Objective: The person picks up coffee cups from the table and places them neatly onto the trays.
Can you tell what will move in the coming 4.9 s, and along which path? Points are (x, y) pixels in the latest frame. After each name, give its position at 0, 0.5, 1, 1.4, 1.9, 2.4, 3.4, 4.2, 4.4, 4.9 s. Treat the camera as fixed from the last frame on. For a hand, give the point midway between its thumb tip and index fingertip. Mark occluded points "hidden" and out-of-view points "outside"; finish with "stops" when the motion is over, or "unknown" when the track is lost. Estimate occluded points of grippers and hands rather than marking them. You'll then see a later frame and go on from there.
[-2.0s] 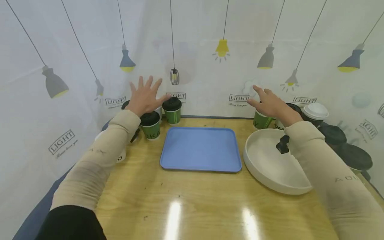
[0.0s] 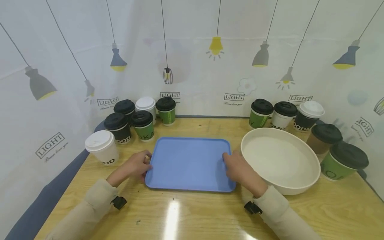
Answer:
white cup with white lid: (103, 148) (103, 148) (103, 148) (103, 148) (121, 148) (150, 140) (163, 137) stops
left hand: (155, 161) (140, 141) (100, 134) (106, 138) (125, 139) (153, 132) (166, 130) (148, 136) (127, 133) (116, 124)

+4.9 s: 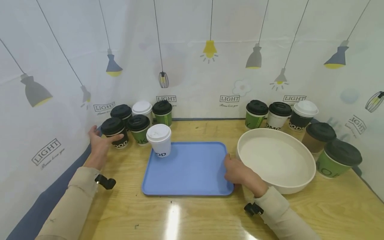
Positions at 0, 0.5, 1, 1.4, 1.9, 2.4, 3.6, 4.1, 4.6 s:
black cup with black lid: (115, 133) (115, 133) (112, 138) (120, 150) (149, 158) (182, 154) (191, 139) stops
left hand: (113, 128) (117, 126) (115, 132) (125, 143) (154, 151) (184, 148) (194, 136) (191, 136) (186, 147)

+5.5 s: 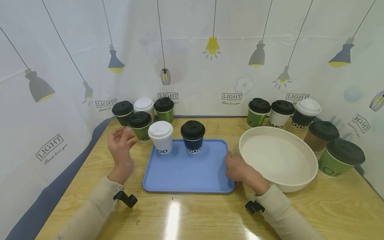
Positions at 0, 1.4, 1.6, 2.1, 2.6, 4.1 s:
green cup with black lid: (141, 126) (141, 126) (141, 127) (137, 130) (131, 139) (208, 157)
left hand: (132, 128) (143, 119) (144, 119) (142, 122) (136, 132) (211, 149)

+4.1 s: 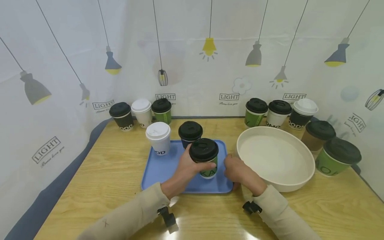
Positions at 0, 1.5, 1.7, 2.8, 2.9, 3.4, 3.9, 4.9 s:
green cup with black lid: (205, 158) (217, 138) stops
black cup with black lid: (122, 116) (122, 116) (122, 116) (122, 116) (122, 116) (122, 116) (122, 116) (117, 127)
left hand: (209, 150) (220, 133) (220, 133) (161, 145) (146, 141) (119, 121) (118, 114) (120, 121)

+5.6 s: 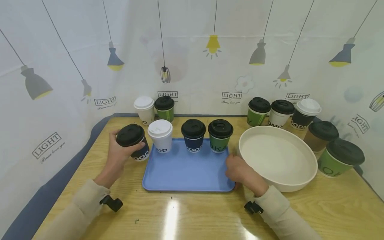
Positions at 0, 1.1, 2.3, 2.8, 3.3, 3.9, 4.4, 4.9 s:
black cup with black lid: (134, 142) (157, 158) stops
white cup with white lid: (145, 110) (145, 110) (145, 110) (145, 110) (137, 119) (128, 135) (122, 155) (142, 178)
left hand: (136, 135) (160, 157) (140, 110) (144, 106) (142, 113) (133, 128) (129, 149) (148, 172)

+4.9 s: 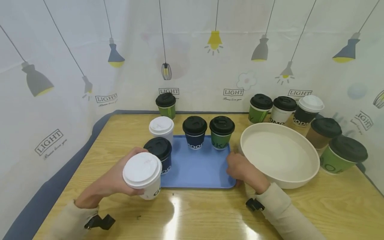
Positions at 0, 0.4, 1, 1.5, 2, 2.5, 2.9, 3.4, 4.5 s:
white cup with white lid: (144, 175) (180, 175) (196, 159) (195, 154) stops
left hand: (150, 169) (184, 169) (199, 154) (197, 148) (196, 149) (189, 163) (177, 182) (129, 139) (161, 104)

